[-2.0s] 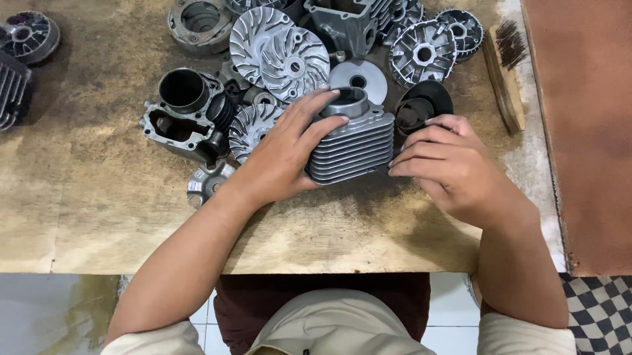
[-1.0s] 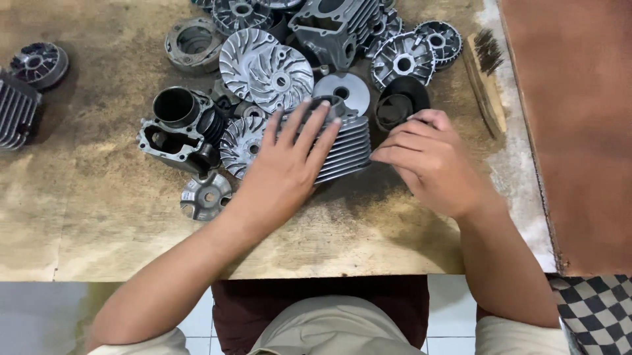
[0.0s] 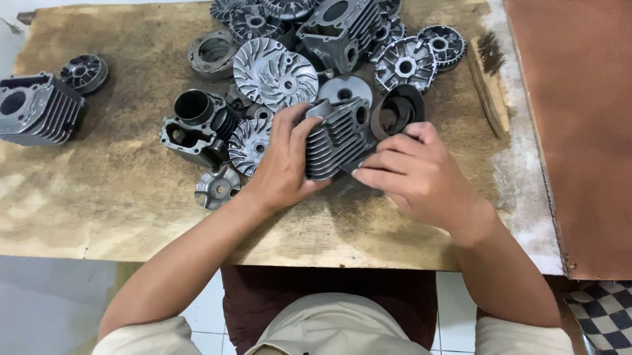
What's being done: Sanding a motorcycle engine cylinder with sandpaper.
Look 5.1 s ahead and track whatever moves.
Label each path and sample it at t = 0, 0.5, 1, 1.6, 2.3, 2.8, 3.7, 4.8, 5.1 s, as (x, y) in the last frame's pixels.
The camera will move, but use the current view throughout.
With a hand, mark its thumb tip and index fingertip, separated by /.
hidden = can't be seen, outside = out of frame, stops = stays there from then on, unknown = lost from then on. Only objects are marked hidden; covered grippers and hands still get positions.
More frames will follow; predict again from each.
curled dark sandpaper roll: (394, 122) (377, 128) (385, 115) (372, 128) (375, 130) (377, 132) (381, 133) (391, 114) (385, 125)
left hand: (331, 173)/(321, 117) (321, 170)/(306, 122) (321, 174)/(302, 127) (319, 172)/(305, 126) (316, 169)/(306, 127) (311, 184)/(313, 135) (314, 175)/(312, 131) (311, 181)/(315, 136) (312, 181)/(314, 135)
right hand: (366, 176)/(361, 177) (351, 187)/(339, 180) (361, 170)/(355, 163) (331, 186)/(321, 175) (332, 195)/(325, 187) (335, 196)/(326, 188) (331, 201)/(322, 193) (364, 172)/(354, 167) (342, 175)/(333, 170)

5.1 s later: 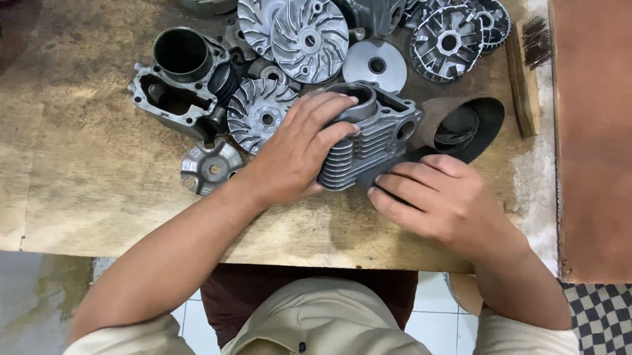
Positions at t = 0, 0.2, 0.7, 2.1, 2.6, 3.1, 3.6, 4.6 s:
curled dark sandpaper roll: (454, 136) (450, 145) (451, 136) (453, 129) (450, 134) (467, 120) (456, 120) (455, 133)
left hand: (330, 178)/(354, 131) (331, 179)/(355, 131) (333, 182)/(357, 132) (328, 190)/(362, 134) (328, 188)/(361, 133) (329, 183)/(357, 131) (328, 182)/(357, 129) (328, 189)/(360, 133)
right hand: (389, 186)/(377, 179) (371, 192)/(359, 184) (376, 205)/(365, 196) (385, 198)/(377, 192) (371, 208)/(363, 201) (433, 176)/(416, 179) (397, 185)/(389, 181) (377, 196)/(369, 190)

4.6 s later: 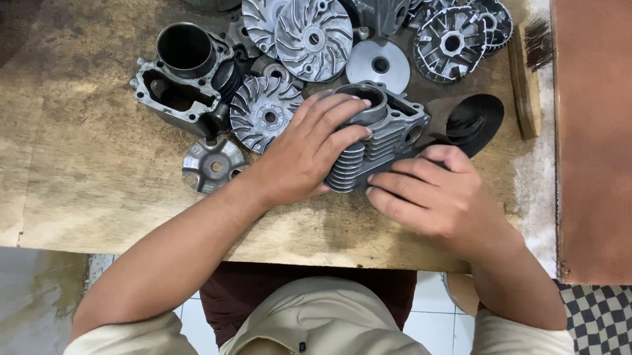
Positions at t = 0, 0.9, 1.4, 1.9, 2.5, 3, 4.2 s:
curled dark sandpaper roll: (461, 132) (461, 140) (463, 130) (465, 127) (464, 131) (466, 114) (461, 136)
right hand: (382, 194)/(373, 188) (367, 204)/(359, 196) (382, 191)/(375, 191) (383, 190)/(375, 190) (378, 193)/(369, 189) (429, 169)/(414, 172) (367, 198)/(360, 191)

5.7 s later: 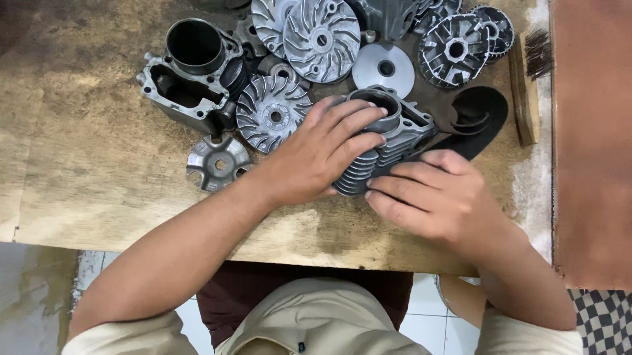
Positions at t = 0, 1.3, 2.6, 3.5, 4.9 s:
curled dark sandpaper roll: (469, 132) (470, 125) (465, 123) (466, 121) (474, 119)
right hand: (379, 194)/(374, 195) (390, 202)/(382, 193) (397, 192)/(391, 190) (395, 192)/(388, 189) (429, 173)/(418, 167)

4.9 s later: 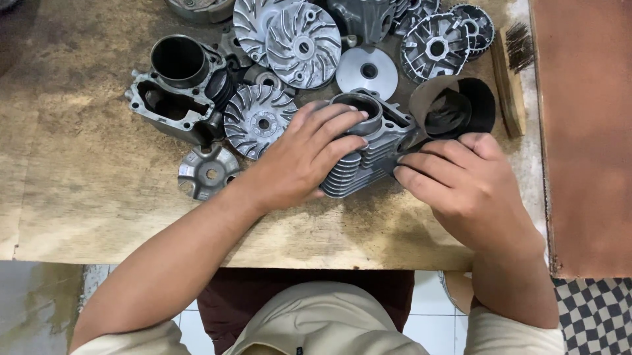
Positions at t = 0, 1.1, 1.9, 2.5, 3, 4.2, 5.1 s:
curled dark sandpaper roll: (450, 116) (454, 124) (450, 130) (446, 134) (446, 133) (449, 127) (463, 128)
right hand: (411, 171)/(400, 166) (401, 180)/(393, 169) (384, 196)/(376, 188) (369, 201)/(359, 194) (363, 199)/(357, 195) (397, 192)/(385, 178) (411, 183)/(400, 172)

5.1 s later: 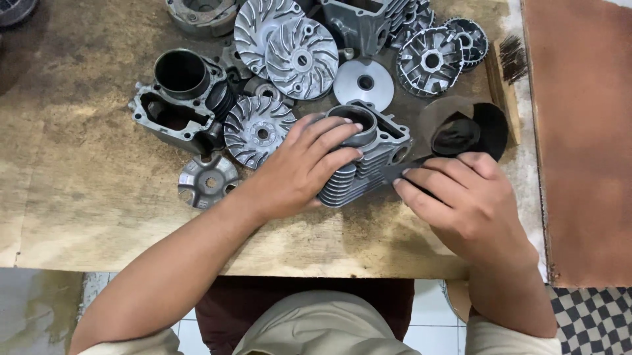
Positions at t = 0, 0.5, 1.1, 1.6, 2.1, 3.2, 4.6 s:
curled dark sandpaper roll: (460, 136) (450, 133) (439, 142) (436, 154) (435, 144) (415, 162) (450, 149)
right hand: (409, 190)/(398, 179) (396, 190)/(387, 183) (386, 203)/(372, 197) (369, 223)/(356, 209) (394, 200)/(383, 192) (384, 225)/(361, 204) (394, 191)/(386, 169)

